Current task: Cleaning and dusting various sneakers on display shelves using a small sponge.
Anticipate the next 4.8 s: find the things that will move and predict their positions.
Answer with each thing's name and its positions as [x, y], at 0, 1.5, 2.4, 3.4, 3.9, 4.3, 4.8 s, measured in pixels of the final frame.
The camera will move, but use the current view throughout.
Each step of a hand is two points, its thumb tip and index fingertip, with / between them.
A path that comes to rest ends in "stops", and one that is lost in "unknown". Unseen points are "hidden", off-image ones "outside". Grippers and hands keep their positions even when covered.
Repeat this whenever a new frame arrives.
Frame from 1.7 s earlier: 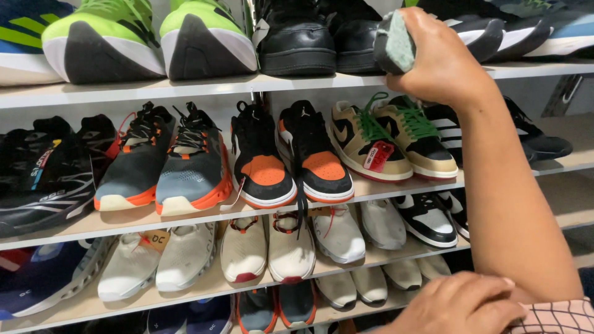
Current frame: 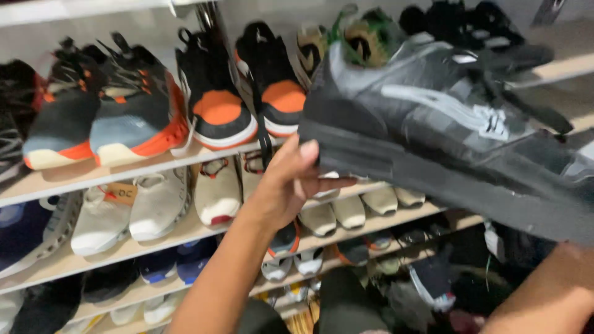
black sneaker with gray side logo: [445, 139] [327, 311] [332, 304] [331, 297] [331, 308] [335, 306] [340, 305]
small pale green sponge: hidden [338, 287] [366, 265] [306, 318] [350, 285] [392, 275] [381, 270]
left hand: [308, 145]/[335, 121] [305, 324]/[294, 312] [298, 320]/[290, 312] [295, 324]/[292, 315] [307, 331]/[297, 310] [302, 324]/[293, 297] outside/[307, 312]
right hand: [560, 237]/[566, 200] [341, 305]/[335, 284] [367, 284]/[356, 264] [324, 321]/[312, 302] [354, 297]/[344, 281] [384, 273]/[385, 271] [375, 269]/[375, 264]

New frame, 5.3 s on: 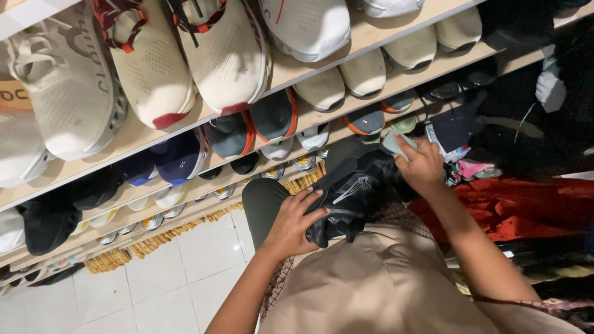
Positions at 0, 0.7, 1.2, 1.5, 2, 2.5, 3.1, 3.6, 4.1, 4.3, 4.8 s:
black sneaker with gray side logo: [353, 193] [350, 203] [346, 197] [350, 193] [346, 190] [350, 203] [349, 203] [347, 202] [348, 188] [349, 185] [335, 193]
small pale green sponge: [398, 145] [342, 164] [370, 160] [396, 152] [383, 157] [345, 168] [347, 168] [349, 178] [387, 156] [401, 157] [338, 173]
left hand: [322, 243]/[326, 211] [317, 247]/[336, 225] [319, 242]/[321, 214] [318, 240]/[316, 210] [319, 240]/[317, 207] [322, 253]/[338, 227] [321, 246]/[333, 219] [324, 247]/[331, 214] [323, 240]/[321, 204] [323, 235]/[310, 195] [325, 226]/[306, 192]
right hand: [397, 157]/[396, 135] [345, 186]/[337, 168] [378, 172]/[372, 152] [397, 168]/[396, 147] [383, 172]/[379, 153] [347, 183]/[342, 170] [351, 186]/[348, 168] [354, 195]/[347, 176] [385, 172]/[385, 157] [398, 166]/[398, 152] [344, 193]/[338, 173]

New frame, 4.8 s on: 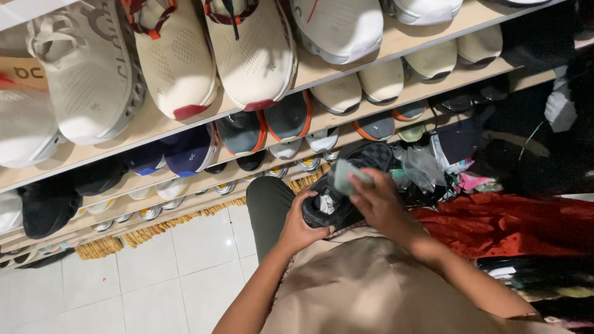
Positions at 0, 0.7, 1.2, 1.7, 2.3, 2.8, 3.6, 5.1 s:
black sneaker with gray side logo: [343, 197] [355, 181] [351, 186] [352, 185] [347, 188] [342, 193] [355, 190] [357, 194]
small pale green sponge: [349, 177] [339, 221] [371, 176] [395, 153] [371, 163] [353, 179] [433, 157] [398, 167]
left hand: [331, 229]/[314, 194] [301, 196]/[324, 196] [302, 196]/[328, 198] [301, 195]/[327, 198] [301, 196]/[326, 200] [313, 195]/[313, 189] [315, 209]/[309, 192] [330, 242]/[342, 234]
right hand: [353, 198]/[349, 177] [344, 225]/[331, 223] [372, 188]/[363, 176] [387, 172]/[383, 156] [372, 179]/[370, 162] [356, 199]/[351, 180] [439, 147]/[434, 145] [404, 164]/[403, 164]

